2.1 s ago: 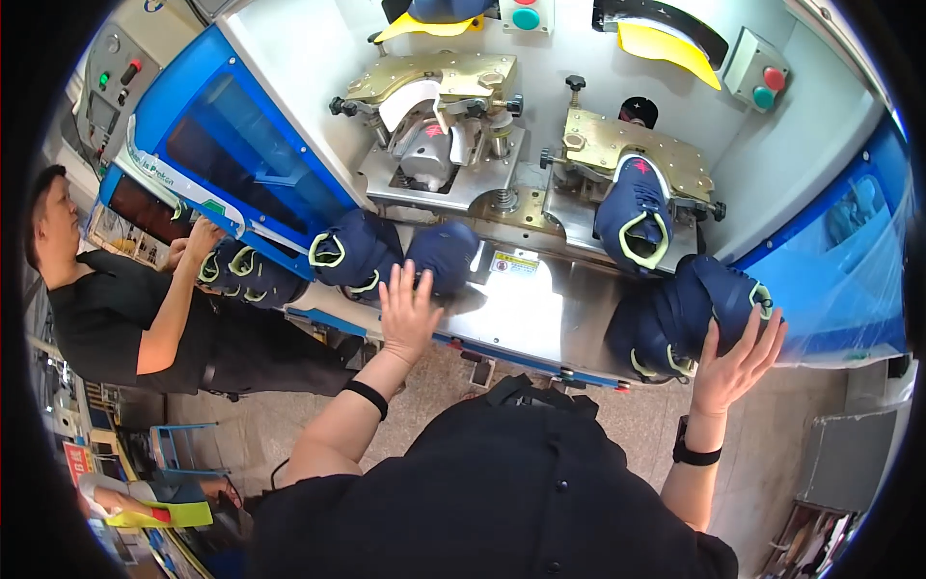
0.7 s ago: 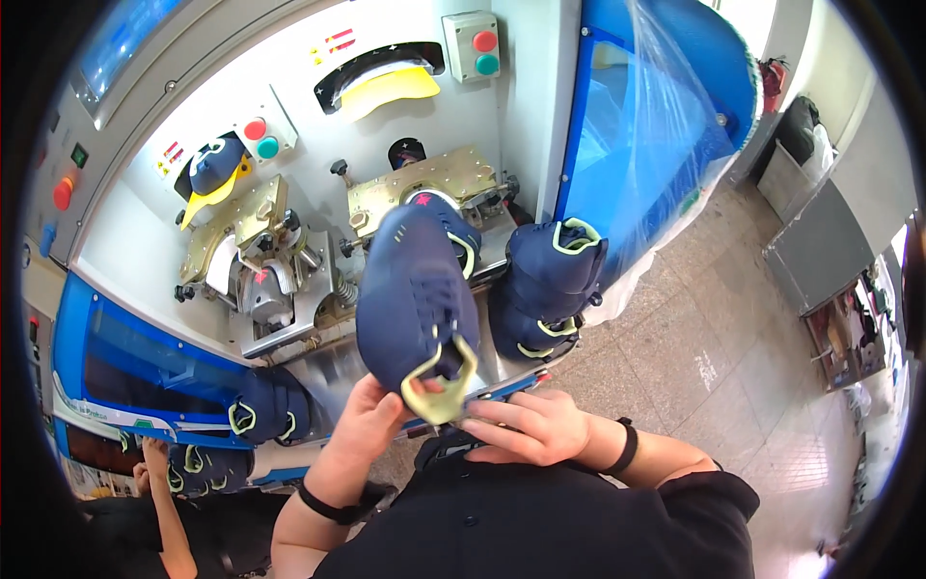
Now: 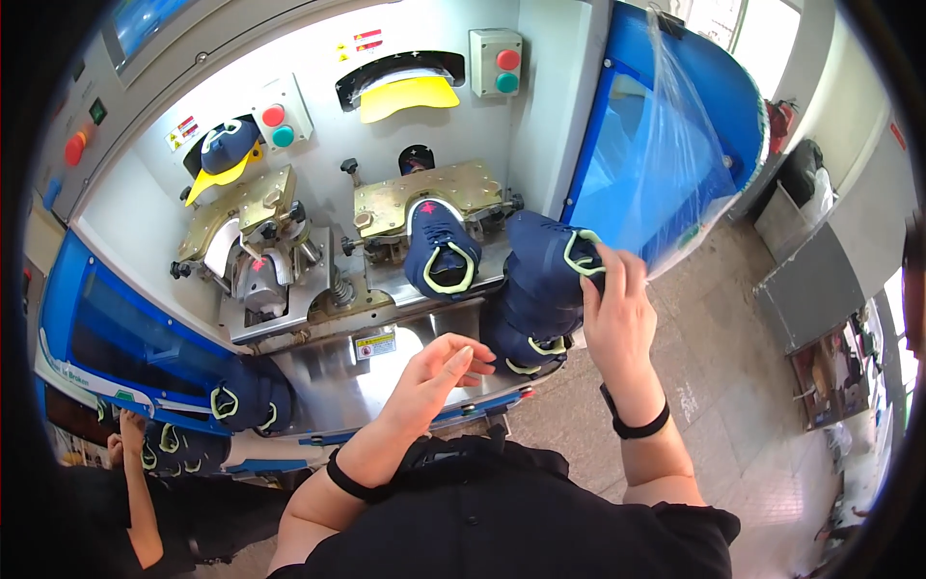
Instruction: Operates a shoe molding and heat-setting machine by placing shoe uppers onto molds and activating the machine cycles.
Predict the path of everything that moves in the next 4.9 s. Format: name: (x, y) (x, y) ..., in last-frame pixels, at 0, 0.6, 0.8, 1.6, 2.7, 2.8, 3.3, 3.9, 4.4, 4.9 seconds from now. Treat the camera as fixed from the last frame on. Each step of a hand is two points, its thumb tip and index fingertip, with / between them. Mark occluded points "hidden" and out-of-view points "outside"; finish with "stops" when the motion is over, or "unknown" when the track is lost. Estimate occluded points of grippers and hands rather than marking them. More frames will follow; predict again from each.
navy shoe upper: (227, 145) (227, 145) (227, 145) (219, 176) (246, 295) (246, 295) (242, 295) (250, 296) (254, 295) (259, 302)
left hand: (465, 350)/(483, 352) (380, 378)/(391, 380) (340, 392)/(353, 392) (270, 370)/(286, 373) (255, 336)/(268, 328) (255, 336)/(267, 328) (255, 335)/(269, 329) (259, 337)/(278, 339) (266, 344)/(283, 339) (255, 362)/(282, 364)
right hand: (591, 281)/(610, 245) (434, 382)/(426, 366) (379, 367)/(368, 354) (223, 199)/(234, 178) (241, 334)/(233, 305) (241, 333)/(233, 304) (235, 336)/(232, 302) (243, 333)/(248, 294) (246, 343)/(249, 297) (346, 396)/(345, 377)

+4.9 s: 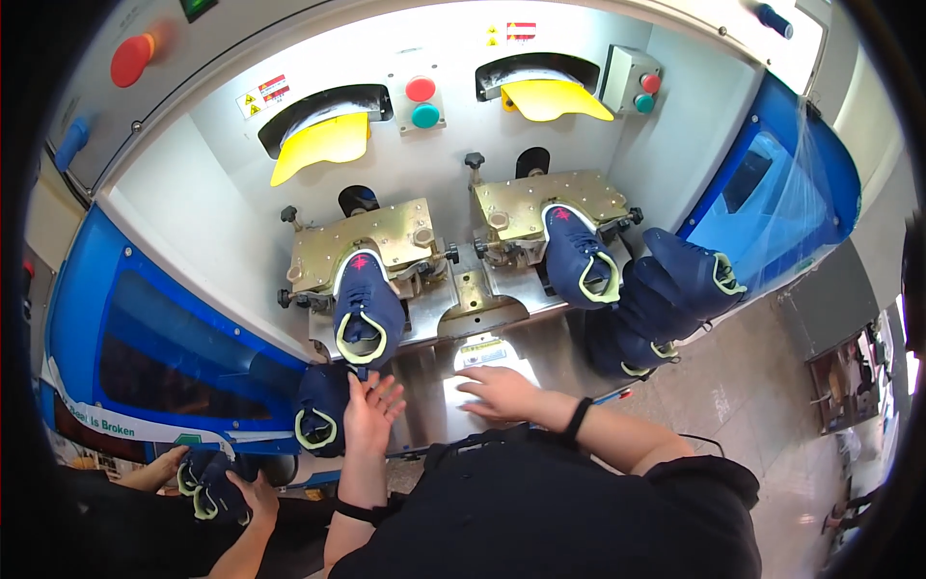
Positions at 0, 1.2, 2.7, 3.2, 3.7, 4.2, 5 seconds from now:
navy shoe upper: (579, 256) (579, 256) (707, 273) (708, 260) stops
navy shoe upper: (366, 305) (366, 305) (366, 305) (366, 305) (367, 309) (365, 306) (329, 402)
small stack of navy shoe uppers: (324, 408) (324, 408) (324, 408) (324, 408) (324, 408) (324, 408) (342, 417)
left hand: (350, 376)/(378, 376) (345, 435)/(331, 432) (709, 303)/(739, 284) (675, 328)/(699, 268) (386, 358)/(369, 352) (383, 362)/(373, 346) (347, 451)/(327, 432)
right hand: (465, 409)/(462, 389) (586, 338)/(577, 328) (752, 353)/(765, 322) (736, 323)/(768, 296) (497, 428)/(477, 400) (468, 444)/(435, 424) (377, 387)/(383, 394)

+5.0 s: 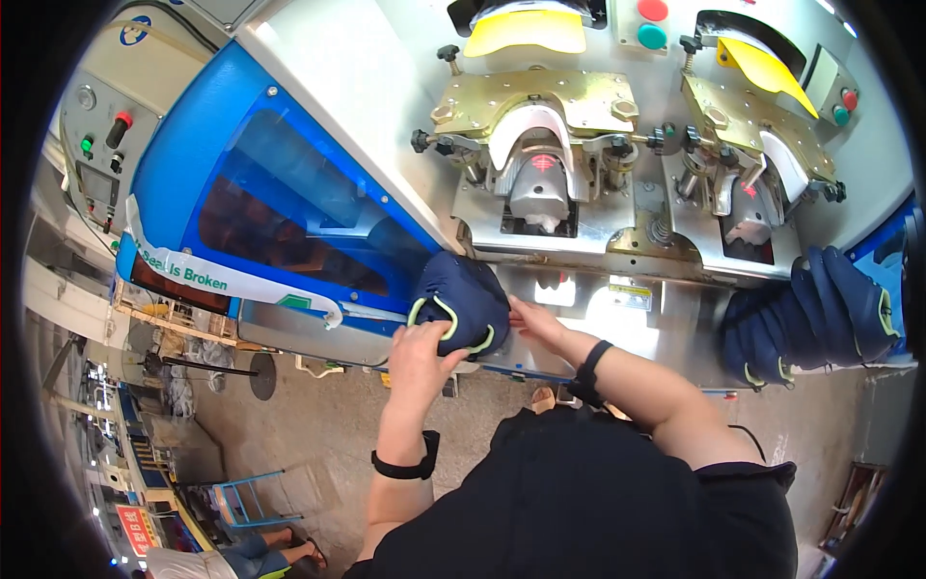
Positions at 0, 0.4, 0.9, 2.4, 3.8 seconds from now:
navy shoe upper: (460, 297) (450, 331) hidden hidden hidden
small stack of navy shoe uppers: (466, 316) (451, 339) (466, 422) outside outside
left hand: (462, 353)/(449, 327) (450, 404)/(435, 390) (505, 480)/(482, 486) unknown
right hand: (510, 295)/(510, 304) (483, 317)/(474, 327) (502, 387)/(485, 377) outside outside

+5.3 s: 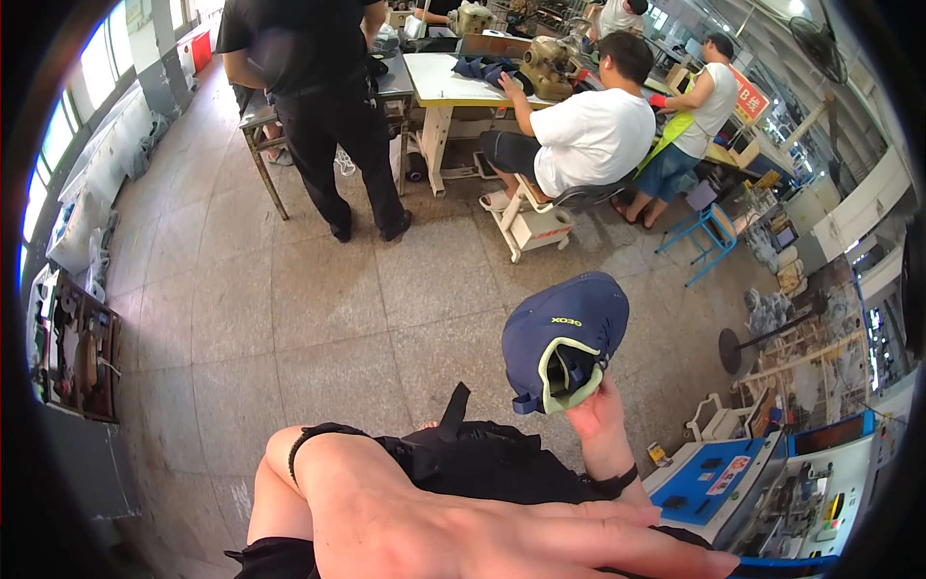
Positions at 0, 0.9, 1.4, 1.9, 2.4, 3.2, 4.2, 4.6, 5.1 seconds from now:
small stack of navy shoe uppers: (564, 340) (561, 339) (559, 338) (649, 354) (715, 324) (723, 227) (654, 107) (631, 82) (603, 58)
left hand: outside (582, 577)/outside (583, 554)/outside (699, 319)/(711, 319) (678, 244)/(679, 247) (699, 168)/(700, 170) (672, 122)/(670, 121) (662, 111)/(658, 109) (642, 92)/(639, 91)

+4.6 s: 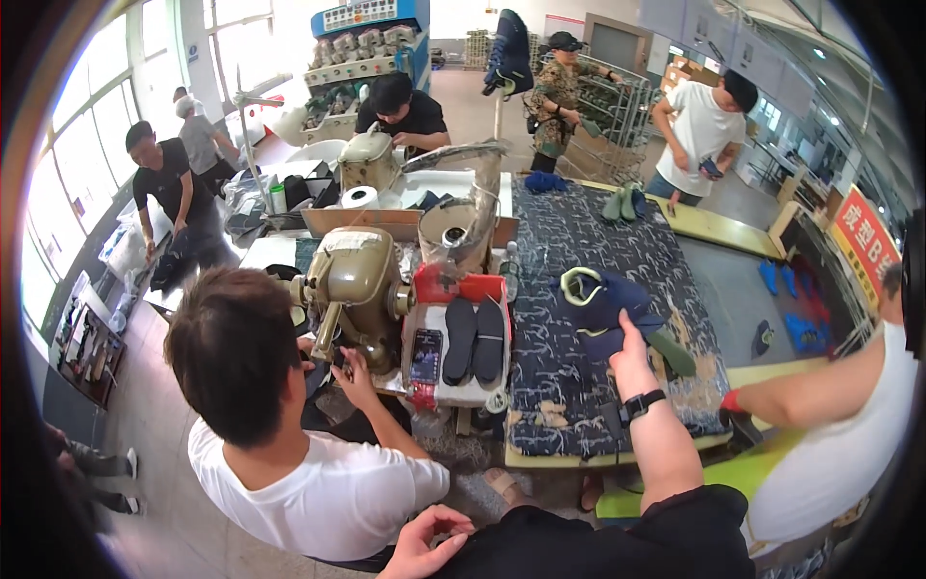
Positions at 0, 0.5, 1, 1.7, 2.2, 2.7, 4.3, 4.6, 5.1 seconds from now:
small stack of navy shoe uppers: (608, 308) (595, 221) (521, 198) hidden hidden hidden hidden hidden hidden
left hand: (465, 536)/(466, 521) (494, 430)/(491, 420) (490, 410)/(485, 399) (478, 477)/(471, 466) outside unknown
right hand: (624, 308)/(618, 310) (600, 216)/(606, 239) (536, 197)/(537, 205) (577, 265)/(572, 272) unknown

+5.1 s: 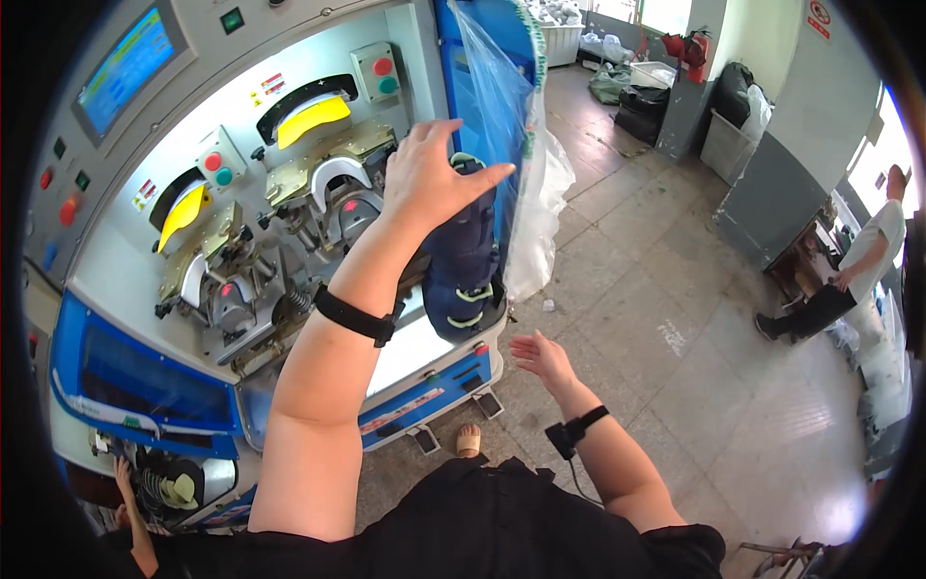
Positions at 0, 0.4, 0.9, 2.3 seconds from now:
tall stack of navy shoe uppers: (462, 253) (452, 265) (417, 274) (697, 504)
left hand: (502, 170)/(453, 122) (456, 216)/(453, 182) (373, 288)/(370, 227) (612, 454)/(634, 410)
right hand: (536, 330)/(515, 339) (495, 292)/(481, 299) (480, 276)/(461, 284) (691, 543)/(741, 514)

